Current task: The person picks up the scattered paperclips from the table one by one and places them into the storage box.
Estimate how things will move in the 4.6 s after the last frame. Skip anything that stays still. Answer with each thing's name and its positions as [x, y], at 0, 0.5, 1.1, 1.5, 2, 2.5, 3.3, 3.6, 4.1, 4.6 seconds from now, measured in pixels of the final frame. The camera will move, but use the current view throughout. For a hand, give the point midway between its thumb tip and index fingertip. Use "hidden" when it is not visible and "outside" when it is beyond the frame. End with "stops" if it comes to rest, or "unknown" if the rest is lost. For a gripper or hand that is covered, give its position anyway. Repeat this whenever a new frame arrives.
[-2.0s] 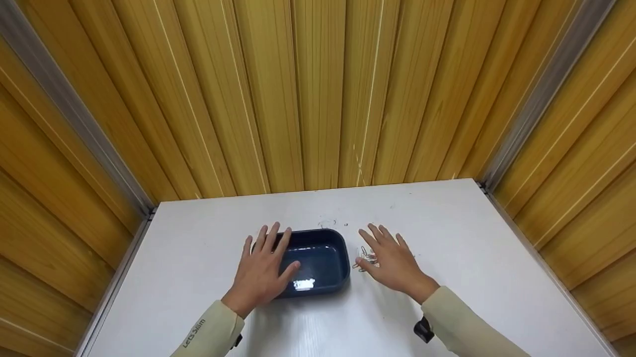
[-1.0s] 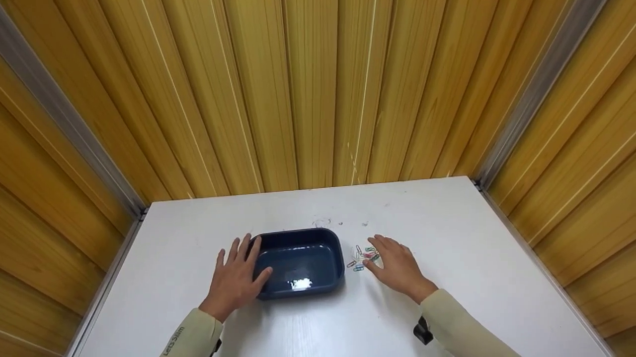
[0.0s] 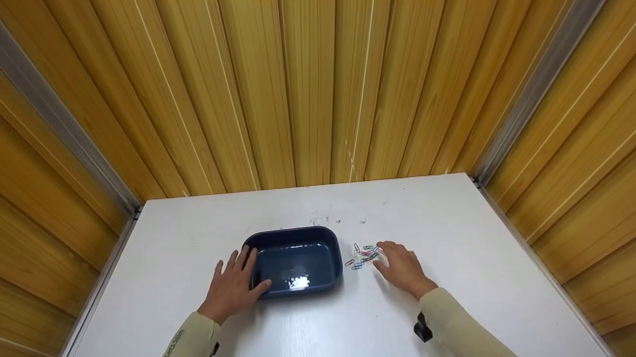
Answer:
red paperclip: hidden hidden hidden hidden hidden hidden [363, 247] [350, 248] [333, 249] [318, 273]
right hand: [381, 257] [385, 256] [385, 257] [386, 258] [387, 256] [388, 256] [365, 249] [354, 250] [338, 251] [342, 247]

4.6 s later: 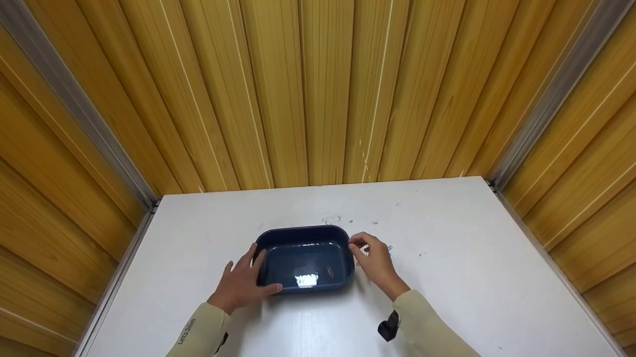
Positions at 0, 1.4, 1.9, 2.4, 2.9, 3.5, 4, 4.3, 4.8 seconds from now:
right hand: [354, 247] [388, 251] [390, 252] stops

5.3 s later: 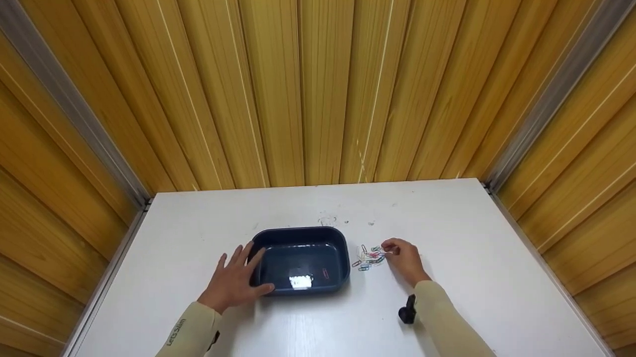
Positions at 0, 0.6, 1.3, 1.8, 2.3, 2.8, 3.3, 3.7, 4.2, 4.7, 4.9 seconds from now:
blue paperclip: [385, 251] [384, 252] [383, 253] [384, 255] [385, 256] [384, 255] [372, 249] [354, 244] [347, 247] [341, 249] [338, 250]
right hand: [390, 254] [390, 258] [391, 260] [391, 263] [391, 262] [390, 260] [378, 253] [362, 248] [355, 252] [349, 253] [346, 254]

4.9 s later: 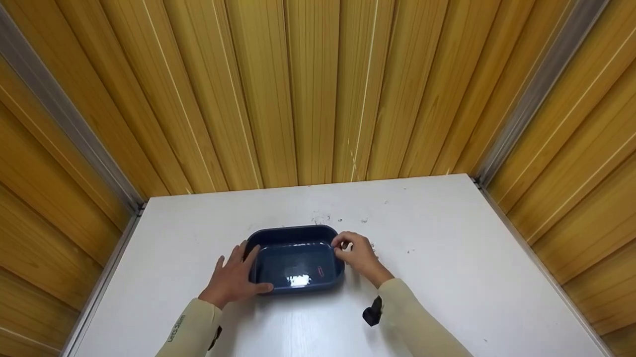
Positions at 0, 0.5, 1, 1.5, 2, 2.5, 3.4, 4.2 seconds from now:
blue paperclip: [332, 248] [330, 262] hidden hidden hidden hidden hidden hidden
right hand: [340, 251] [335, 252] [343, 246] [362, 247] [372, 247] stops

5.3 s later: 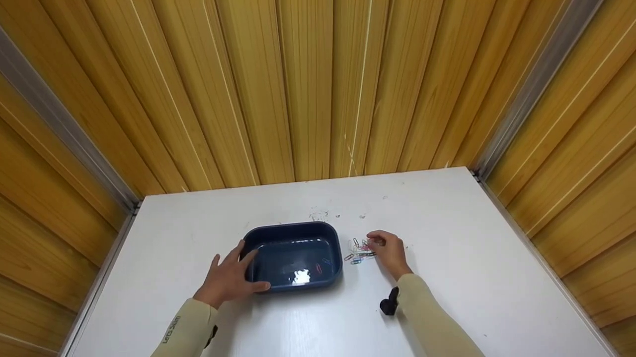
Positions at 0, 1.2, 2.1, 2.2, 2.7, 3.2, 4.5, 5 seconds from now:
green paperclip: [367, 242] [363, 238] [341, 238] [338, 240] [331, 244] [328, 245] [326, 265] [326, 265]
right hand: [373, 243] [372, 239] [349, 239] [347, 240] [339, 244] [337, 244] [331, 247] [342, 242]

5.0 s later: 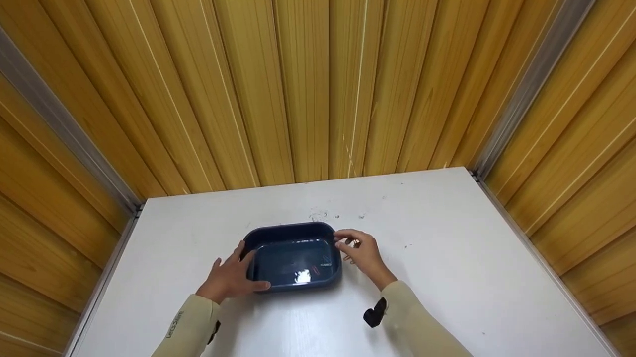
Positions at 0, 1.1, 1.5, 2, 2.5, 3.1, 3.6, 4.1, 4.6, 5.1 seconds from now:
right hand: [341, 242] [366, 239] [371, 240] [370, 243] [373, 248] [376, 252] stops

